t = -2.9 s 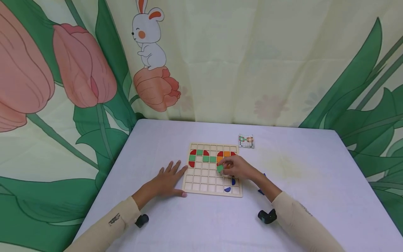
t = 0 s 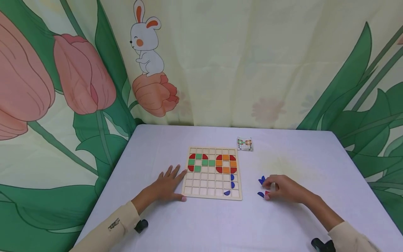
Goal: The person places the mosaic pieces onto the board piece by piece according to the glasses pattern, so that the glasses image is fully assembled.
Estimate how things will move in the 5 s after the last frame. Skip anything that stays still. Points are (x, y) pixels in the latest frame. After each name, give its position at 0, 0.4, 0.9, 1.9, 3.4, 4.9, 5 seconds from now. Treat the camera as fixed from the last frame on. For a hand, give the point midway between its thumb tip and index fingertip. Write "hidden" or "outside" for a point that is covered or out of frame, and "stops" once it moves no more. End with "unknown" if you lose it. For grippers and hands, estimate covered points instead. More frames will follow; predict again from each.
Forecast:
red quarter-circle tile: (268, 193) (269, 194) (270, 189) (271, 190) (233, 172) (205, 167) (205, 167)
right hand: (265, 194) (268, 196) (268, 195) (272, 193) (232, 176) (204, 170) (204, 170)

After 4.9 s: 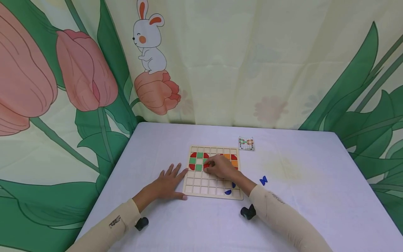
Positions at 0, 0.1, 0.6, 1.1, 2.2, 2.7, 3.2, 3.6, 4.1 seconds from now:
blue semicircle tile: (265, 179) (265, 179) (265, 179) (265, 179) (264, 178) (265, 178) (265, 178) (264, 177) (253, 174)
right hand: (206, 169) (205, 169) (206, 170) (206, 169) (266, 179) (268, 180) (267, 181) (265, 180) (254, 176)

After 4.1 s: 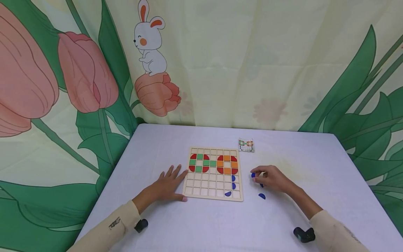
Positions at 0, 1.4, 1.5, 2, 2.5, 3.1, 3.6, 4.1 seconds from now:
blue semicircle tile: (253, 175) (193, 174) stops
right hand: (254, 178) (192, 178) (192, 177) (193, 177) (193, 177) (214, 170) (249, 178) (265, 184)

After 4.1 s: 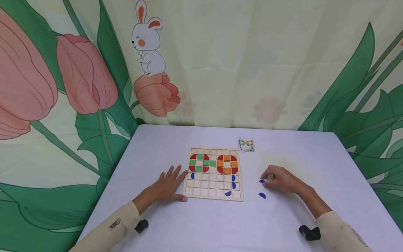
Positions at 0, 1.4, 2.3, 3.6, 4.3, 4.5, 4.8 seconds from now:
blue semicircle tile: (262, 181) (262, 179) (257, 175) (204, 178) (192, 181) stops
right hand: (265, 183) (264, 181) (257, 178) (205, 181) (191, 184) stops

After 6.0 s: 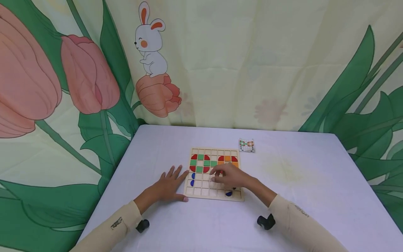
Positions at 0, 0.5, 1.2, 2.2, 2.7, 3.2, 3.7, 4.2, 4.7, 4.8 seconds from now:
blue semicircle tile: (263, 196) (263, 196) (262, 194) (259, 189) (239, 186) (220, 184) (204, 186) (198, 189) stops
right hand: (213, 180) (253, 185) (263, 197) (258, 193) (239, 190) (220, 188) (204, 189) (198, 193) stops

